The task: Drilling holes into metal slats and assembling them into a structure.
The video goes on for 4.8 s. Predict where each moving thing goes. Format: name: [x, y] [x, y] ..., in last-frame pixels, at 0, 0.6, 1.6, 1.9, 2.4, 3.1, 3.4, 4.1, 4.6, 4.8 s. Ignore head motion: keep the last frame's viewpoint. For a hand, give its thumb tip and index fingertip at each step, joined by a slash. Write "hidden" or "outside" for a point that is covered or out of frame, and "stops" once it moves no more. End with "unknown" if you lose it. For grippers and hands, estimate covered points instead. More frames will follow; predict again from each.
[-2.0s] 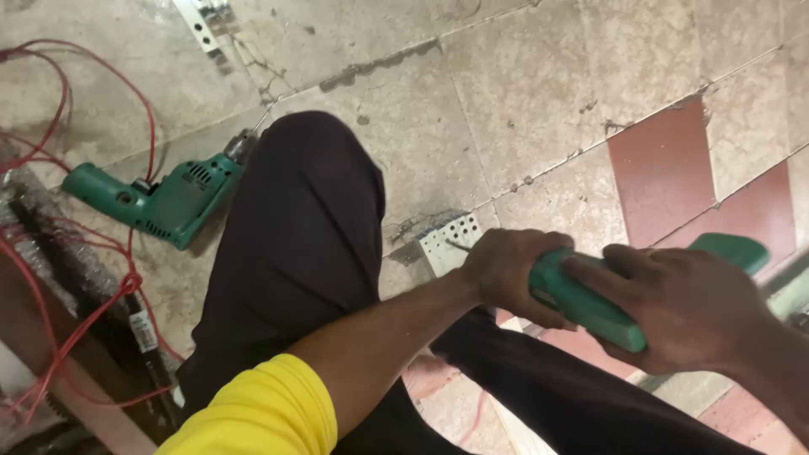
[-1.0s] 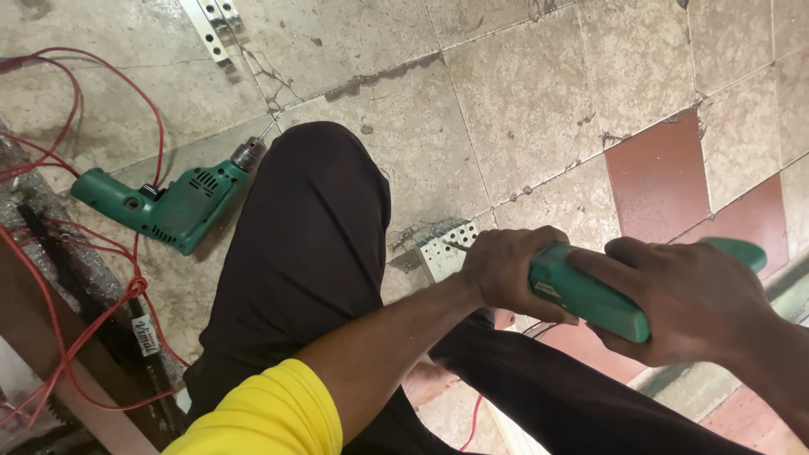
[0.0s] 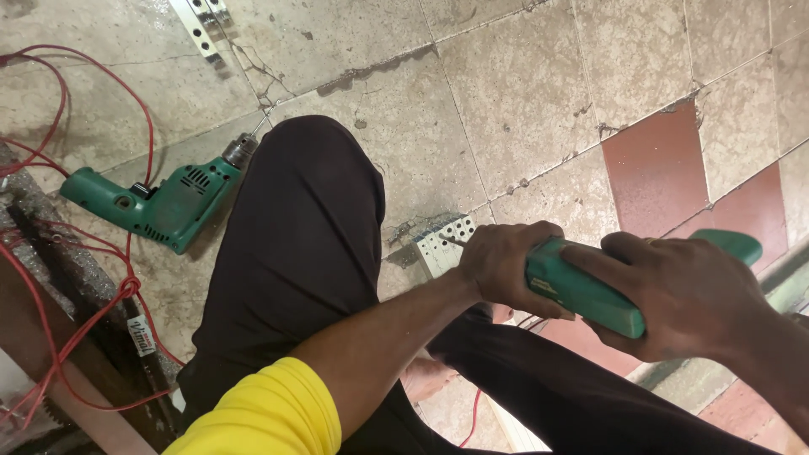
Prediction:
right hand: [599, 330]/[566, 247] [585, 326]/[553, 246] [594, 340]/[557, 256] [593, 338]/[556, 257] [589, 337]/[556, 256] [589, 334]/[551, 256] [597, 338]/[557, 258] [594, 337]/[558, 252] [592, 334]/[557, 250] [583, 327]/[549, 251]

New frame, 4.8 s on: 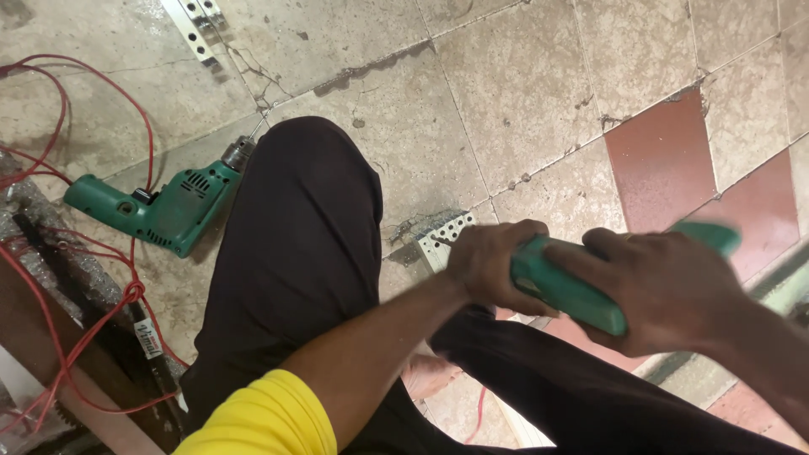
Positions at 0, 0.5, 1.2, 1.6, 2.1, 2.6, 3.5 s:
large green power drill: [568, 283] [571, 288] [568, 302] [567, 304] [558, 299] [571, 307] [560, 300]
left hand: [551, 317]/[543, 240] [553, 322]/[544, 242] [548, 335]/[542, 262] [546, 339]/[539, 263] [540, 330]/[532, 251] [548, 342]/[541, 273] [538, 331]/[534, 249]
right hand: [583, 326]/[547, 250] [589, 331]/[549, 251] [588, 349]/[547, 267] [588, 357]/[549, 269] [582, 349]/[537, 273] [601, 359]/[554, 275] [583, 353]/[542, 274]

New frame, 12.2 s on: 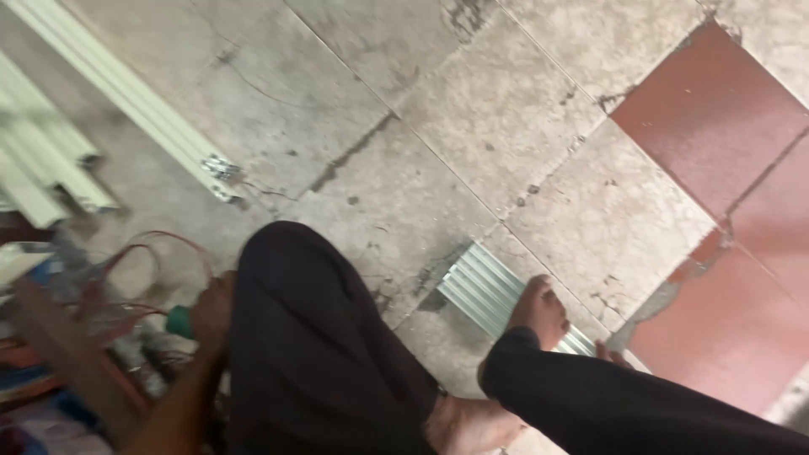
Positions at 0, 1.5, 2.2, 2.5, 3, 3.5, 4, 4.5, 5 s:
small green drill with red cord: [187, 322] [513, 307] [540, 353] [537, 350] [531, 339] [531, 336] [536, 342] [531, 330] [530, 323]
left hand: [252, 290]/[234, 282] [412, 423]/[412, 450] [518, 309]/[544, 336] [516, 308]/[543, 333] [510, 303]/[539, 325] [511, 301]/[535, 331] [513, 305]/[538, 336] [509, 297]/[539, 320] [504, 291]/[539, 312]
right hand: [577, 449]/[585, 417] [521, 354]/[496, 276] [531, 391]/[528, 320] [529, 383]/[525, 318] [507, 366]/[509, 311] [511, 360]/[513, 307] [522, 367]/[523, 310] [504, 356]/[512, 305] [505, 347]/[510, 298]

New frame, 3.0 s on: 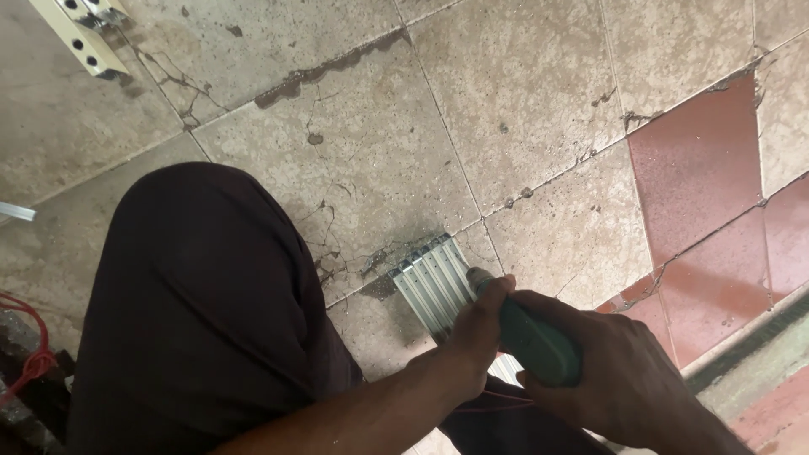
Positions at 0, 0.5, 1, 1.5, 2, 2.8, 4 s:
small green drill with red cord: [533, 336] [533, 331] [530, 333] [531, 321] [532, 313] [531, 303] [529, 299]
left hand: [507, 280]/[524, 304] [506, 276]/[518, 310] [503, 279]/[515, 314] [501, 268]/[520, 294] [500, 262]/[523, 287] [499, 254]/[517, 286] [495, 250]/[514, 284]
right hand: [522, 383]/[518, 300] [523, 373]/[520, 293] [527, 375]/[525, 294] [515, 365]/[516, 288] [517, 354]/[518, 280] [516, 353]/[515, 272] [514, 341]/[518, 265]

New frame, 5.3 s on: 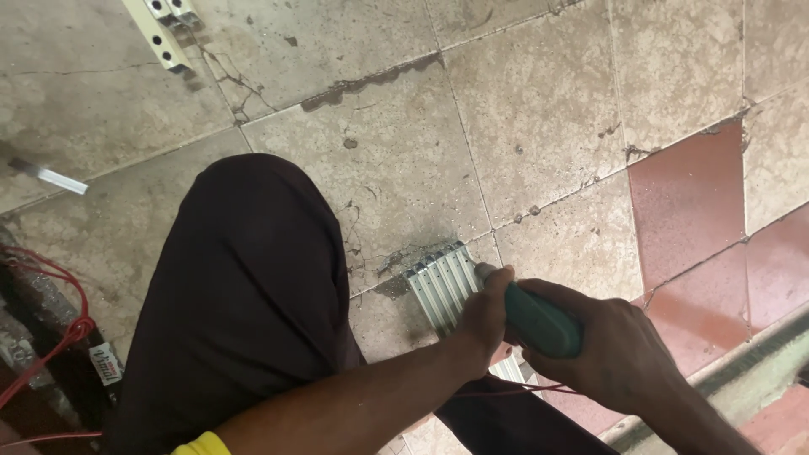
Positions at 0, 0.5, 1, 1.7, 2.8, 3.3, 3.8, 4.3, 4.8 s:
small green drill with red cord: [537, 317] [538, 317] [547, 310] [531, 306] [529, 332] [524, 335] [524, 327] [507, 325] [502, 326]
left hand: [505, 270]/[524, 296] [505, 269]/[521, 296] [516, 263]/[531, 300] [500, 262]/[519, 294] [496, 283]/[518, 308] [491, 283]/[512, 309] [492, 280]/[516, 302] [478, 277]/[491, 306] [475, 280]/[488, 310]
right hand: [523, 360]/[525, 289] [523, 359]/[527, 287] [534, 347]/[539, 272] [521, 348]/[523, 279] [521, 377]/[514, 301] [513, 382]/[510, 304] [516, 374]/[511, 298] [516, 367]/[505, 296] [510, 368]/[502, 301]

